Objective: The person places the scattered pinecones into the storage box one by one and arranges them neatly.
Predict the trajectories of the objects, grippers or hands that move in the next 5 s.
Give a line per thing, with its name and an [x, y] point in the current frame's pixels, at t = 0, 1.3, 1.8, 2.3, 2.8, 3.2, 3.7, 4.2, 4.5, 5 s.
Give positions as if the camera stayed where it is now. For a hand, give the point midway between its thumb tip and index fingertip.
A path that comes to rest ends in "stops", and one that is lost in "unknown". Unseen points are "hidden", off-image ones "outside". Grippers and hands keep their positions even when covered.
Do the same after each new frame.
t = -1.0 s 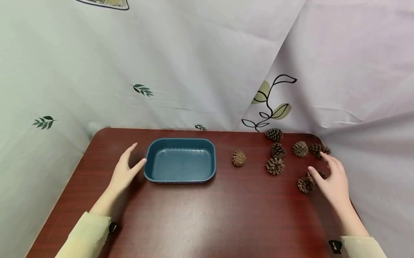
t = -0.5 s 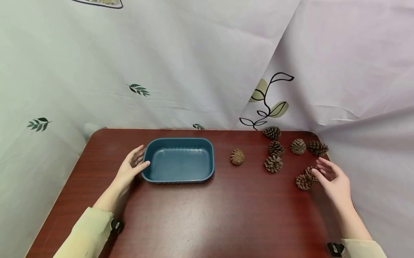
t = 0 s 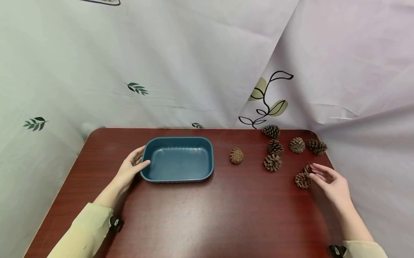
brown pinecone: [303, 181] [303, 180] [301, 179] [296, 174] [286, 169] [278, 165] [272, 162] [258, 158] [247, 156] [228, 155]
right hand: [310, 170] [304, 180] [302, 180] [297, 173] [288, 167] [280, 164] [273, 161] [258, 156] [247, 155] [228, 154]

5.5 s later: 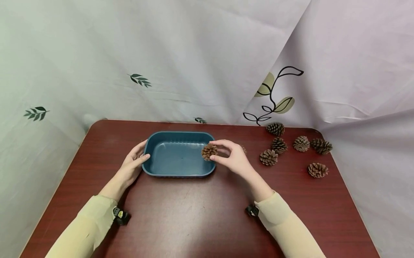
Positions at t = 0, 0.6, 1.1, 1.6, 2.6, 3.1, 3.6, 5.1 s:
brown pinecone: [210, 152] [185, 158] [171, 163] [162, 165] [157, 166] stops
right hand: [207, 151] [181, 157] [165, 163] [155, 166] [150, 168] [149, 168] [156, 161] [219, 134]

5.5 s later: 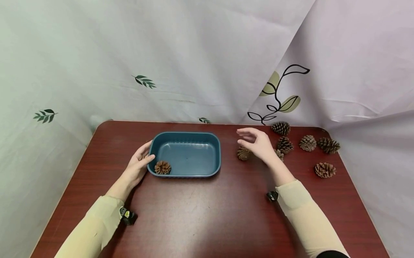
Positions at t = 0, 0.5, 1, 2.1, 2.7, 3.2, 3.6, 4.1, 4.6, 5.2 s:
golden-brown pinecone: [243, 153] [243, 153] [243, 153] [243, 153] [244, 154] [243, 153] [240, 147] [232, 141] [221, 140] [207, 144]
right hand: [236, 136] [244, 139] [244, 141] [243, 148] [242, 150] [241, 149] [238, 143] [231, 136] [220, 136] [204, 142]

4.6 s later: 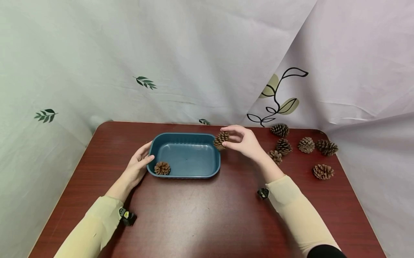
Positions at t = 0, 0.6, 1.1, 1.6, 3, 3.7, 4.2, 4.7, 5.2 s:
golden-brown pinecone: [221, 140] [207, 145] [196, 152] [186, 158] [178, 165] [176, 167] [181, 168] stops
right hand: [220, 137] [204, 143] [192, 150] [181, 156] [168, 166] [168, 168] [168, 167] [171, 163] [184, 156]

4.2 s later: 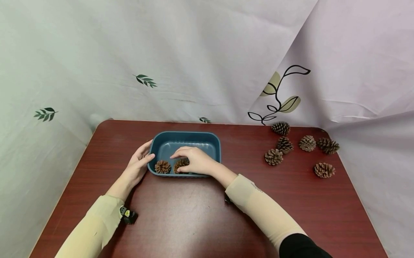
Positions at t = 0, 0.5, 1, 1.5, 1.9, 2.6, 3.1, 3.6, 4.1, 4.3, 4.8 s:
right hand: [169, 166] [172, 162] [185, 155] [209, 148] [228, 147] [250, 150] [265, 152] [277, 153] stops

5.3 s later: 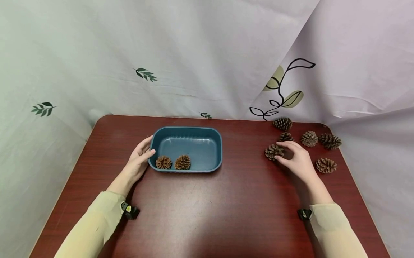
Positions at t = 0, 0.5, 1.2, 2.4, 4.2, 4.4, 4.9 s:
dark brown pinecone: [274, 152] [265, 150] [245, 148] [207, 152] [195, 162] stops
right hand: [275, 151] [267, 148] [246, 146] [204, 150] [188, 162] stops

